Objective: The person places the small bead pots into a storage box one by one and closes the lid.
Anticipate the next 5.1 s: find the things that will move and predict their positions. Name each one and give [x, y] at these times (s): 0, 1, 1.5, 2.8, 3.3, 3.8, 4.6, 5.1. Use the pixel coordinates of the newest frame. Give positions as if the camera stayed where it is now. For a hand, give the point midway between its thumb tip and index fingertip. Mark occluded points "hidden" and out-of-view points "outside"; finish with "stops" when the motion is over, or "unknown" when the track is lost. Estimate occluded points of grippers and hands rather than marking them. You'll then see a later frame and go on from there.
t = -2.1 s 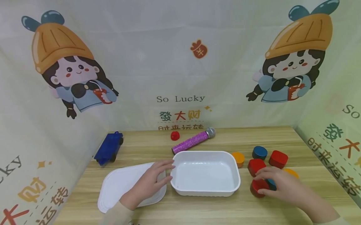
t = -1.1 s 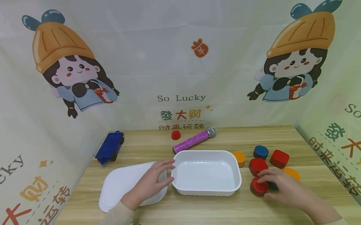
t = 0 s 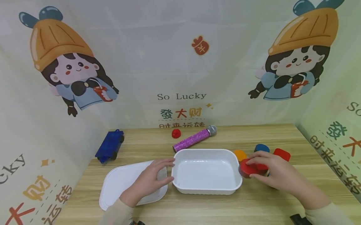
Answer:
round red bead pot: [247, 168] [198, 166] [188, 164] [184, 165] stops
right hand: [239, 167] [192, 163] [183, 161] [192, 164] [207, 162] [230, 165] [263, 176] [264, 177]

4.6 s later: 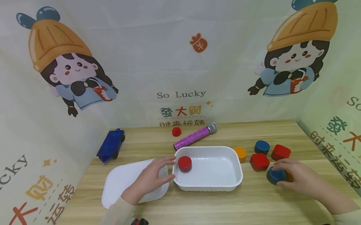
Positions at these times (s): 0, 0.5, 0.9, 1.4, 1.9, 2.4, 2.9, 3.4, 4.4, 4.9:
round blue bead pot: [276, 176] [277, 176] [276, 177] [263, 173] [231, 162] [200, 173] [186, 176] stops
right hand: [264, 173] [265, 173] [265, 175] [252, 171] [223, 162] [195, 171] [182, 175] [181, 175] [224, 158] [248, 157]

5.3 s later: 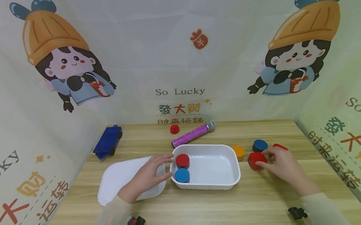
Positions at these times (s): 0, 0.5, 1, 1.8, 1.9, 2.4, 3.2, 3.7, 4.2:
square red bead pot: [257, 161] [258, 161] [259, 160] [234, 153] [228, 155] [206, 161] [198, 161] stops
right hand: [249, 156] [246, 155] [248, 155] [225, 152] [220, 154] [198, 159] [192, 158] [198, 157] [217, 153]

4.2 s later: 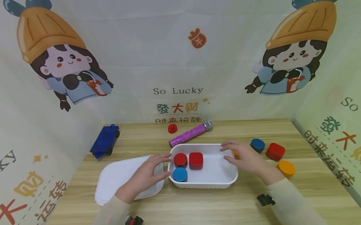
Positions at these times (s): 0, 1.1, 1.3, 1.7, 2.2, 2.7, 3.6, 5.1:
round orange bead pot: [236, 153] [236, 151] [236, 151] [238, 150] [240, 145] [222, 156] [204, 173] [197, 175]
right hand: [215, 152] [227, 149] [227, 149] [228, 150] [231, 145] [216, 155] [199, 170] [205, 164]

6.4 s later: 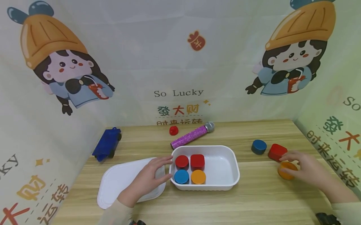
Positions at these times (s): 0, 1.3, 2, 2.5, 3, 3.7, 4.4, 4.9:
round orange bead pot: [288, 171] [257, 160] [217, 158] [212, 161] stops
right hand: [268, 162] [246, 157] [209, 157] [204, 159] [208, 158] [237, 148] [261, 146] [266, 150]

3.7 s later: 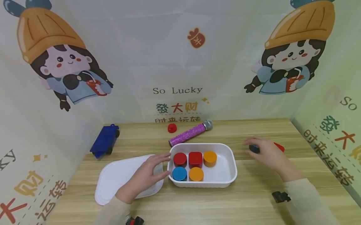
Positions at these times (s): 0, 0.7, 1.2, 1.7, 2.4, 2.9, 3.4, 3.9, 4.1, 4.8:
square red bead pot: [279, 148] [275, 151] [275, 151] [274, 154] [241, 153] [220, 165] [214, 172] stops
right hand: [234, 147] [259, 145] [263, 148] [262, 152] [233, 153] [213, 164] [207, 170] [206, 171] [207, 171] [230, 148]

